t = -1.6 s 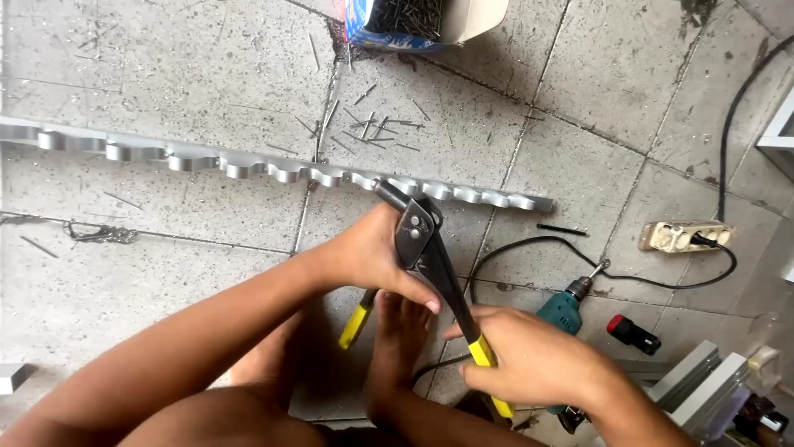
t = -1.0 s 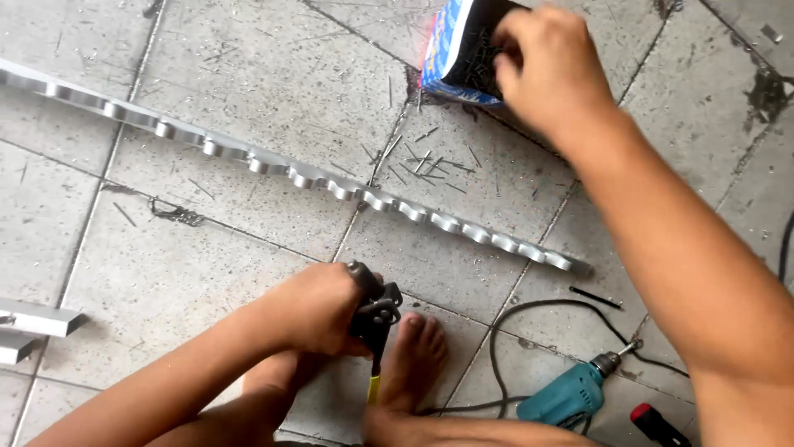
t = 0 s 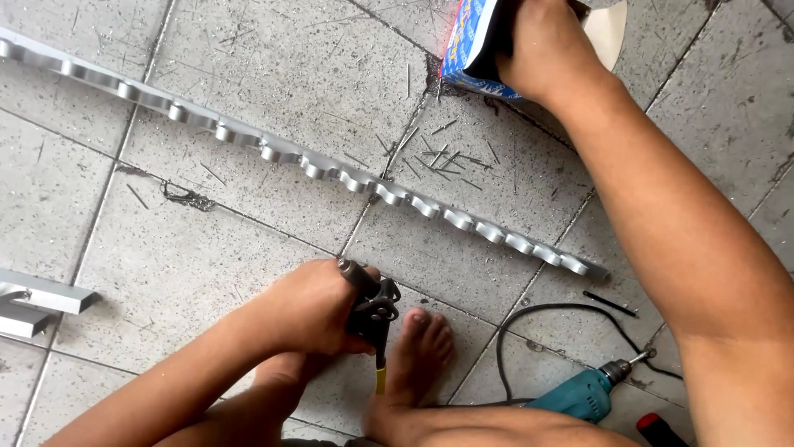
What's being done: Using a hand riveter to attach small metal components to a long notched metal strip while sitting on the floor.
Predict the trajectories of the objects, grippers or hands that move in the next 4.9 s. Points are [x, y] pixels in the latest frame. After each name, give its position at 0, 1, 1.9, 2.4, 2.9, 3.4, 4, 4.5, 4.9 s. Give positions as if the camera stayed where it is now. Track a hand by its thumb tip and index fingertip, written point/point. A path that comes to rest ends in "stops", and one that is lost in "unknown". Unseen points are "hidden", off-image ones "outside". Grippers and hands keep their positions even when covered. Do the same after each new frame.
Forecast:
hand riveter with yellow grips: [375, 317] [439, 353] [423, 258] [452, 254] [472, 262] [461, 247] stops
left hand: [373, 356]/[367, 303] [407, 373]/[418, 329] [435, 218]/[428, 229] [432, 218]/[447, 242] [475, 223]/[462, 266] [458, 182]/[476, 235] [459, 191]/[469, 231] [457, 191]/[473, 237] [444, 187]/[465, 242]
right hand: [502, 39]/[515, 30] [471, 299]/[465, 289] [411, 330]/[424, 316] [477, 312]/[495, 277] [463, 328]/[478, 315] [456, 293]/[468, 290] [455, 315]/[475, 293] [470, 321]/[488, 307] [449, 316]/[467, 301]

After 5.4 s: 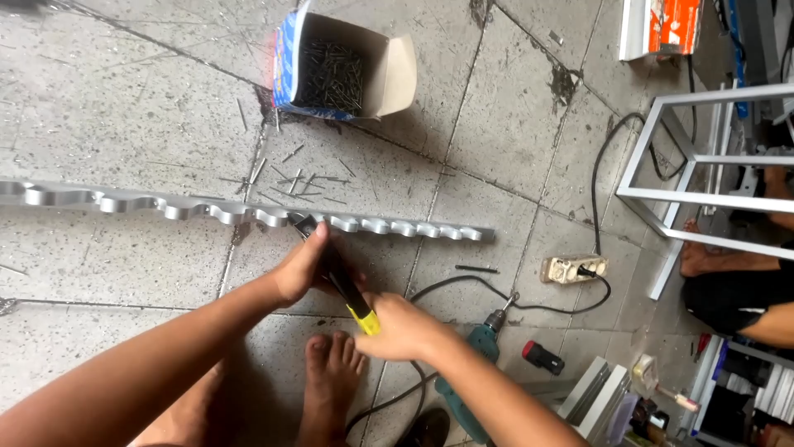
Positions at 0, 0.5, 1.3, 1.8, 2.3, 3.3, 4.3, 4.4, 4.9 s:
hand riveter with yellow grips: [340, 276] [339, 278] [352, 278] [342, 277] [249, 348] [311, 355] [317, 319] [294, 298] [296, 293]
small metal rivet: hidden hidden hidden hidden hidden [378, 238] [283, 243] [255, 225] hidden
left hand: [318, 223]/[361, 268] [309, 222]/[348, 269] [366, 231]/[369, 258] [357, 311]/[340, 290] [252, 403]/[251, 349] [290, 387]/[297, 344] [317, 349]/[311, 319] [323, 319]/[310, 292] [300, 261]/[296, 263]
right hand: [365, 340]/[372, 334] [341, 336]/[361, 334] [353, 332]/[370, 330] [413, 384]/[402, 372] [353, 104]/[339, 84] [326, 246]/[320, 249] [358, 304]/[339, 288] [378, 312]/[337, 285] [340, 384]/[316, 336]

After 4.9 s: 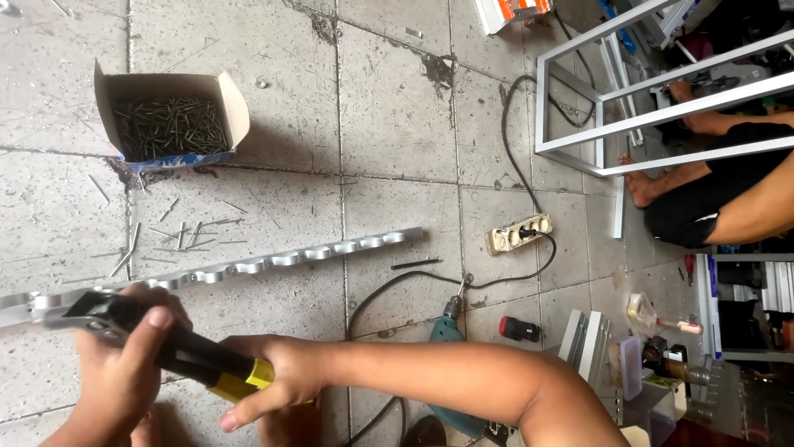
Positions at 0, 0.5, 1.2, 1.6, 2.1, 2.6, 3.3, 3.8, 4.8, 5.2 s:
hand riveter with yellow grips: [174, 349] [289, 297] [283, 311] [289, 315] [285, 313] [283, 292] [277, 296] [283, 293] [285, 313] [278, 310]
long notched metal strip: [167, 281] [96, 299] [56, 298] [64, 297] [68, 294] [71, 300] [68, 299] [72, 298] [201, 272] [201, 272]
left hand: [169, 316]/[173, 320] [127, 314]/[93, 263] [181, 292]/[153, 265] [185, 288]/[156, 264] [174, 289]/[162, 267] [148, 296]/[161, 283] [152, 284]/[155, 285] [157, 285]/[158, 281] [214, 272]/[270, 297] [216, 274]/[274, 303]
right hand: [236, 422]/[218, 384] [310, 355]/[309, 338] [300, 351]/[300, 350] [305, 356]/[299, 336] [307, 334]/[306, 336] [300, 296]/[317, 305] [295, 311]/[318, 315] [292, 298]/[324, 315] [304, 372]/[329, 324] [317, 347]/[322, 349]

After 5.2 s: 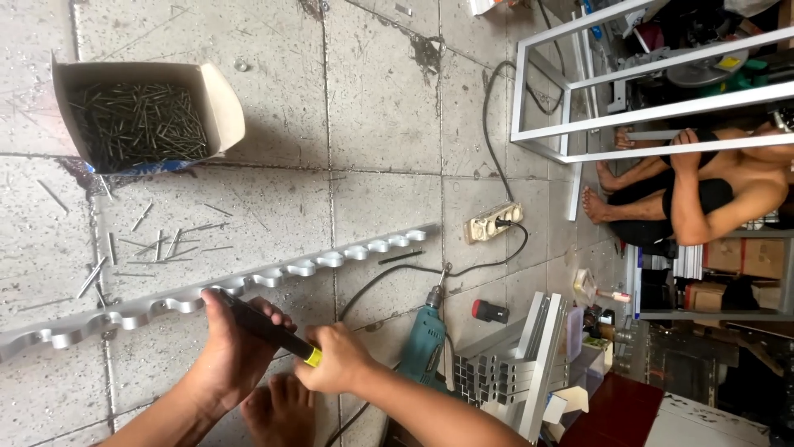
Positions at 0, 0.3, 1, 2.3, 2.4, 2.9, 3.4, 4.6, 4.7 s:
left hand: [194, 300]/[261, 322] [189, 307]/[258, 329] [196, 295]/[263, 321] [195, 291]/[262, 317] [193, 291]/[261, 317] [214, 301]/[270, 322] [203, 287]/[261, 311] [201, 292]/[267, 312] [205, 296]/[269, 317]
right hand: [305, 360]/[311, 363] [290, 372]/[296, 369] [298, 397]/[315, 362] [296, 382]/[307, 373] [295, 378]/[305, 371] [319, 393]/[318, 372] [291, 404]/[302, 375] [307, 376]/[313, 364] [326, 390]/[327, 371]

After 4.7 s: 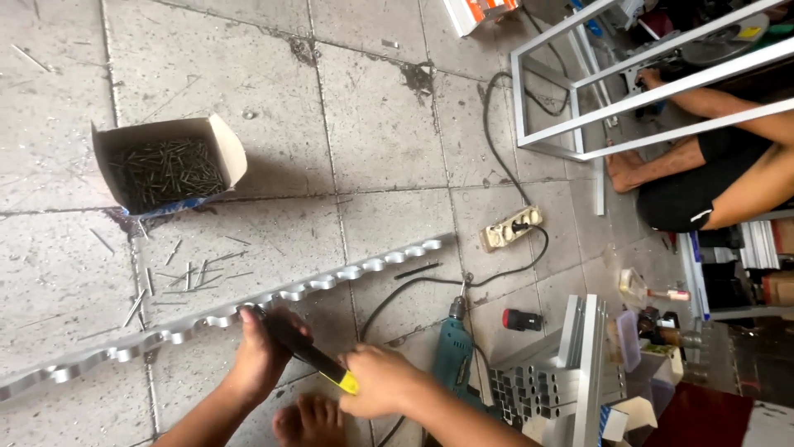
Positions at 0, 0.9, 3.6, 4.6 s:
hand riveter with yellow grips: [301, 348] [298, 347] [205, 429] [230, 444]
left hand: [238, 311]/[296, 329] [230, 310]/[288, 324] outside/[206, 402] [217, 444]/[221, 398]
right hand: [352, 395]/[353, 379] [327, 389]/[333, 380] [166, 282]/[164, 286] [198, 400]/[160, 382]

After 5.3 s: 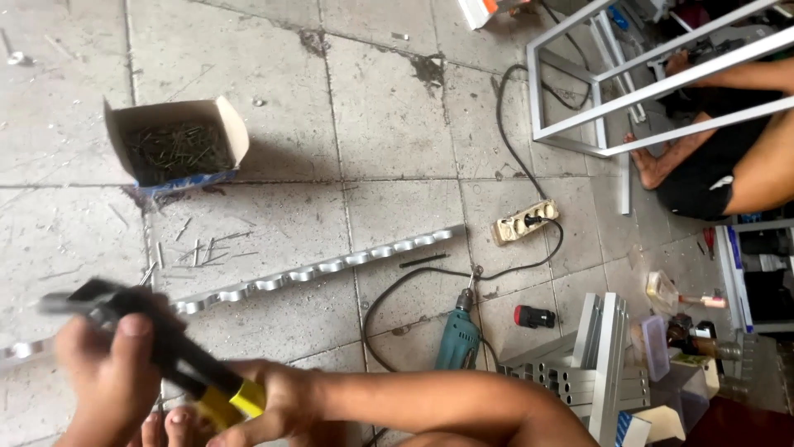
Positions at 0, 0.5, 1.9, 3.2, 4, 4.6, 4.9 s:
hand riveter with yellow grips: [174, 354] [304, 334] [306, 321] [309, 310] stops
long notched metal strip: [211, 299] [133, 317] [106, 313] [226, 267] stops
left hand: [148, 319]/[170, 315] [163, 313]/[158, 295] [189, 292]/[172, 290] [304, 270]/[314, 290] [265, 263]/[297, 296] [279, 266]/[305, 293] [279, 263]/[304, 294]
right hand: [230, 443]/[201, 414] [321, 394]/[315, 389] [325, 350]/[323, 366] [328, 358]/[344, 355] [327, 368]/[334, 351] [352, 371]/[358, 364] [334, 371]/[342, 357]

